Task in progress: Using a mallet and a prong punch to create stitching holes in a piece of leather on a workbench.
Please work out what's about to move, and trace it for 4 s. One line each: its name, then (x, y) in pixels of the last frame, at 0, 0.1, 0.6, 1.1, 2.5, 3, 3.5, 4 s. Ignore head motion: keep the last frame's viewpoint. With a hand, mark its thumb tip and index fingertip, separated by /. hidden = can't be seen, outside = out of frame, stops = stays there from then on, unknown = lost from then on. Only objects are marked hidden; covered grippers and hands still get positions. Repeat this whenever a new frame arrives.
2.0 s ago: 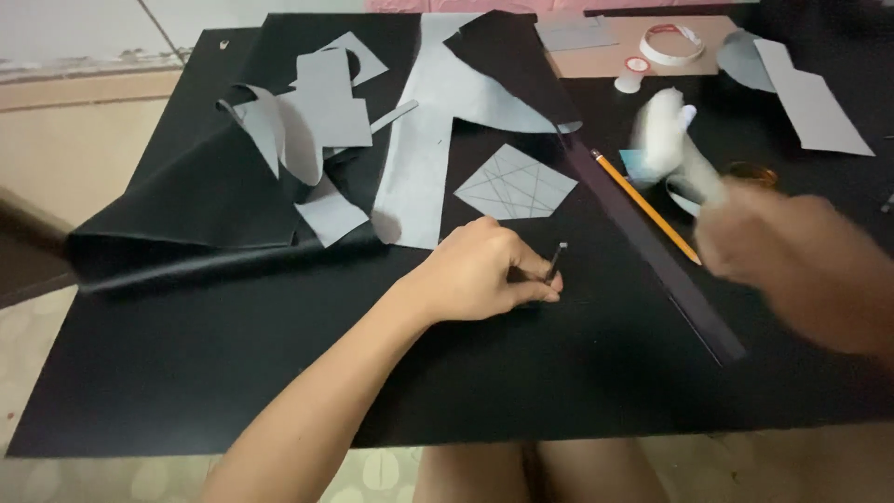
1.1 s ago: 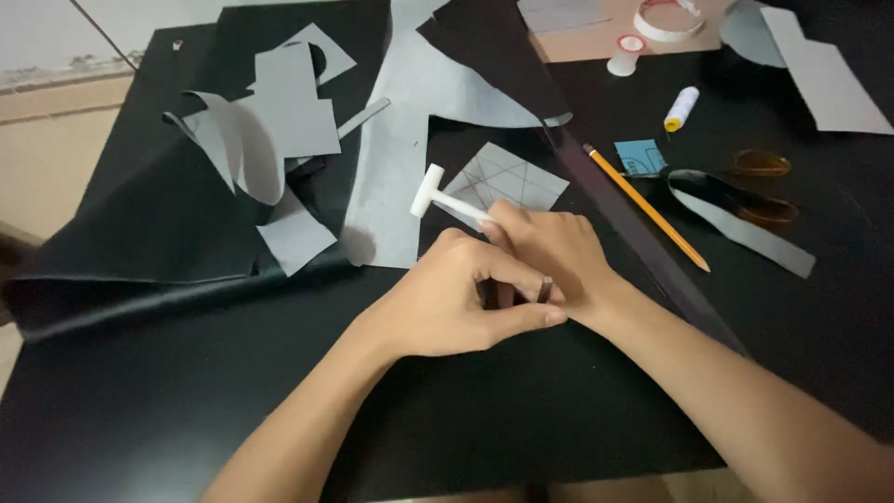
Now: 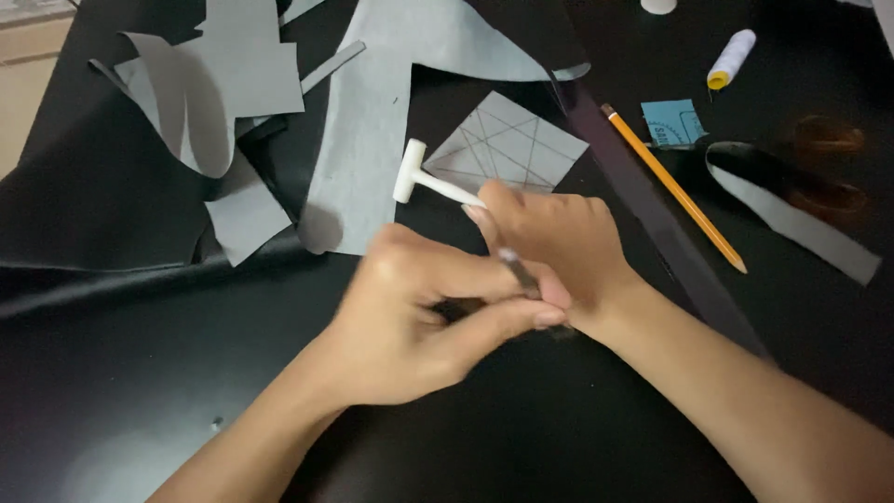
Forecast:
metal prong punch: (534, 291) (506, 261) (545, 282) (546, 286) (543, 285) (549, 292) (541, 306) (572, 328)
left hand: (553, 315)/(567, 312) (527, 288)/(527, 305) (550, 309)/(568, 298) (552, 312)/(564, 306) (548, 309)/(566, 299) (552, 316)/(538, 327) (548, 333)/(553, 330) (549, 333)/(535, 357)
right hand: (469, 223)/(506, 223) (462, 232)/(513, 215) (476, 209)/(508, 210) (476, 209)/(511, 212) (475, 209)/(510, 212) (477, 208)/(512, 213) (480, 204)/(515, 218) (480, 202)/(511, 214)

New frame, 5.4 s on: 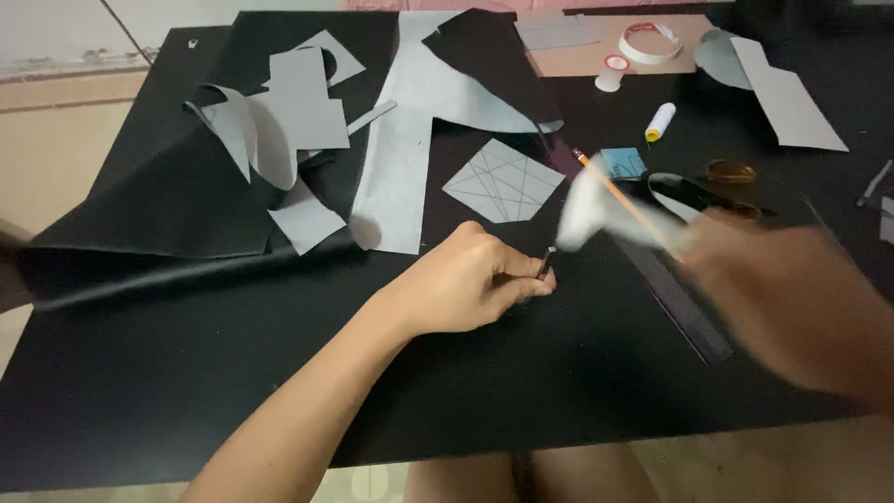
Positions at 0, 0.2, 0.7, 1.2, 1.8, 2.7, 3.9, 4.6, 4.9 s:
white mallet: (617, 221) (607, 232) (623, 174) (475, 197) (466, 205) stops
metal prong punch: (545, 268) (544, 271) (549, 265) (553, 272) (523, 228) (542, 257) (549, 273) stops
left hand: (546, 297)/(556, 292) (547, 297)/(556, 290) (550, 293)/(560, 293) (556, 283)/(558, 292) (538, 242)/(541, 253) (547, 265)/(561, 257) (550, 289)/(547, 297) (551, 288)/(537, 298) (551, 293)/(558, 291)
right hand: (684, 271)/(687, 283) (679, 277)/(681, 289) (668, 213)/(690, 249) (496, 219)/(526, 228) (496, 256)/(513, 229) (494, 223)/(517, 230) stops

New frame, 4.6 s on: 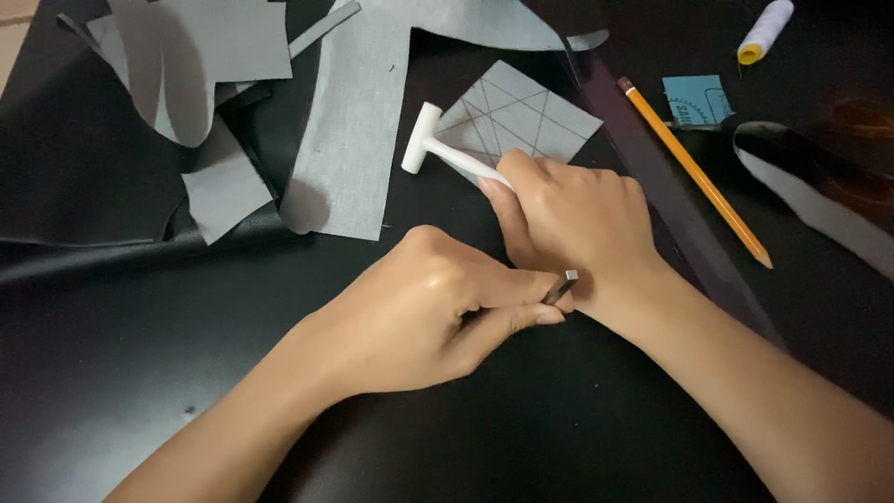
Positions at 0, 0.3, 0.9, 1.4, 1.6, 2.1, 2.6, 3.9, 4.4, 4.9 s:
white mallet: (457, 158) (457, 157) (467, 154) (663, 63) (617, 279) (777, 167) (501, 114) (433, 164) stops
metal prong punch: (555, 295) (554, 300) (546, 298) (546, 286) (546, 286) (545, 285) (548, 299) (536, 266) stops
left hand: (551, 322)/(531, 330) (551, 329)/(564, 319) (551, 329)/(562, 318) (544, 327)/(561, 308) (534, 312)/(547, 323) (544, 329)/(555, 315) (547, 318)/(562, 322) (536, 300)/(569, 275) (539, 293)/(569, 273) (540, 295)/(569, 283)
right hand: (491, 183)/(528, 195) (492, 183)/(529, 197) (498, 178)/(535, 198) (749, 151)/(738, 203) (702, 333)/(721, 369) (813, 251)/(819, 333) (536, 164)/(560, 183) (467, 189)/(506, 200) stops

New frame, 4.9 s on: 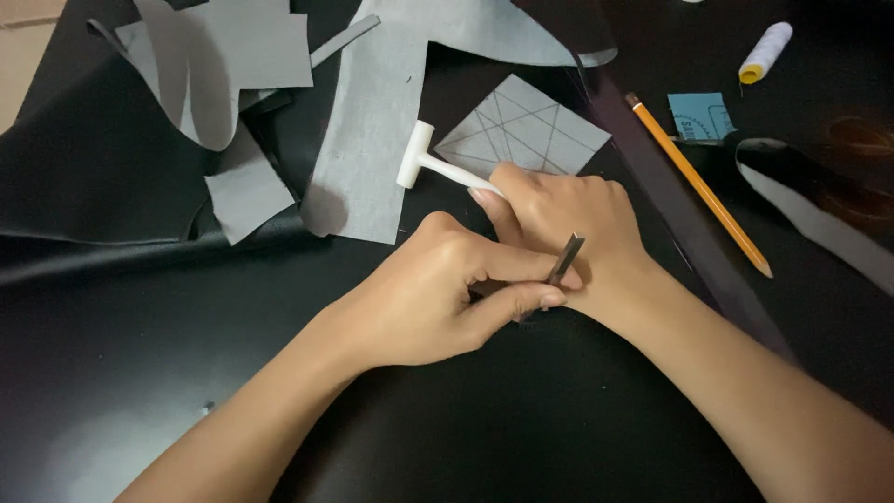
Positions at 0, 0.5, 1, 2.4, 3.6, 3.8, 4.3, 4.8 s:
white mallet: (448, 170) (449, 170) (449, 169) (459, 165) (717, 164) (775, 129) (648, 75) (448, 172)
metal prong punch: (556, 275) (558, 283) (555, 291) (553, 303) (549, 284) (548, 287) (553, 295) (536, 291)
left hand: (556, 299)/(583, 288) (556, 312)/(574, 302) (558, 326)/(559, 328) (556, 329)/(549, 339) (549, 329)/(556, 320) (550, 334)/(564, 321) (553, 334)/(560, 324) (548, 314)/(524, 342)
right hand: (484, 195)/(520, 207) (483, 194)/(522, 206) (484, 192)/(522, 205) (492, 189)/(525, 199) (763, 262)/(748, 286) (796, 221)/(764, 283) (691, 161)/(667, 189) (481, 207)/(516, 215)

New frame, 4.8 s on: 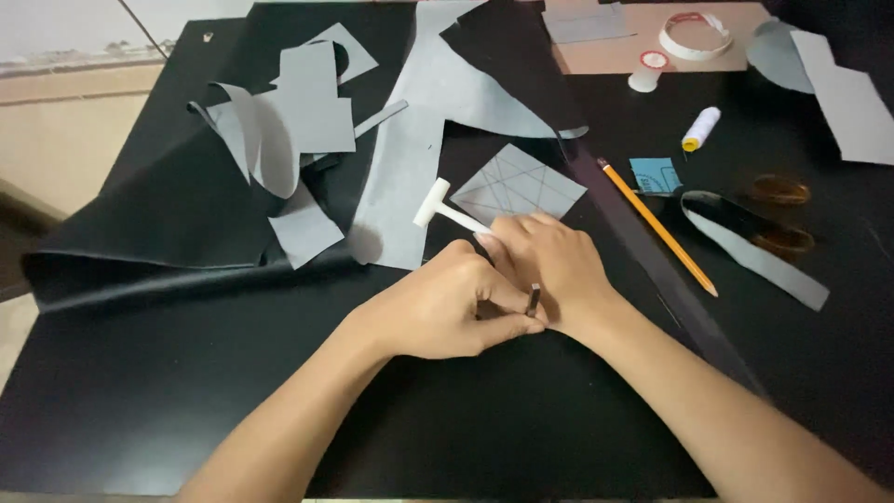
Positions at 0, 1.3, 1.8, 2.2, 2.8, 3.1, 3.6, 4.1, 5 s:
white mallet: (460, 218) (459, 219) (460, 217) (460, 217) (463, 216) (473, 188) (592, 283) (681, 195) (467, 205)
metal prong punch: (532, 303) (526, 286) (526, 285) (531, 295) (534, 313) (528, 315) (527, 317) (527, 308) (529, 296)
left hand: (542, 321)/(524, 344) (534, 309)/(530, 319) (534, 310)/(528, 321) (536, 323)/(520, 332) (538, 332)/(533, 342) (534, 336)/(520, 347) (530, 335)/(543, 328) (527, 341)/(540, 336) (531, 317)/(525, 331)
right hand: (486, 245)/(514, 252) (489, 280)/(511, 250) (483, 252)/(514, 253) (488, 238)/(510, 251) (493, 236)/(518, 254) (510, 237)/(528, 257) (650, 331)/(661, 347) (722, 242)/(733, 308) (498, 229)/(526, 242)

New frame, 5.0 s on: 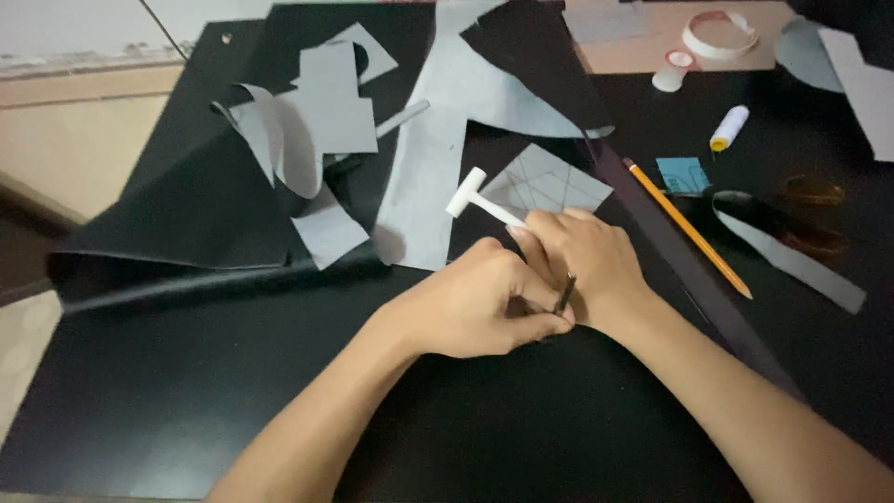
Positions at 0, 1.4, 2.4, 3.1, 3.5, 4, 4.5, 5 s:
metal prong punch: (562, 302) (557, 293) (545, 293) stops
left hand: (564, 323)/(558, 337) (566, 325)/(564, 324) (555, 314)/(550, 327) (557, 312)/(551, 323) (557, 312)/(551, 326) (553, 310)/(541, 325) (551, 311)/(522, 327) (551, 311)/(536, 324)
right hand: (523, 233)/(549, 246) (509, 251)/(540, 254) (527, 310)/(534, 247) (532, 310)/(535, 248) (523, 302)/(535, 247) (524, 310)/(538, 249) stops

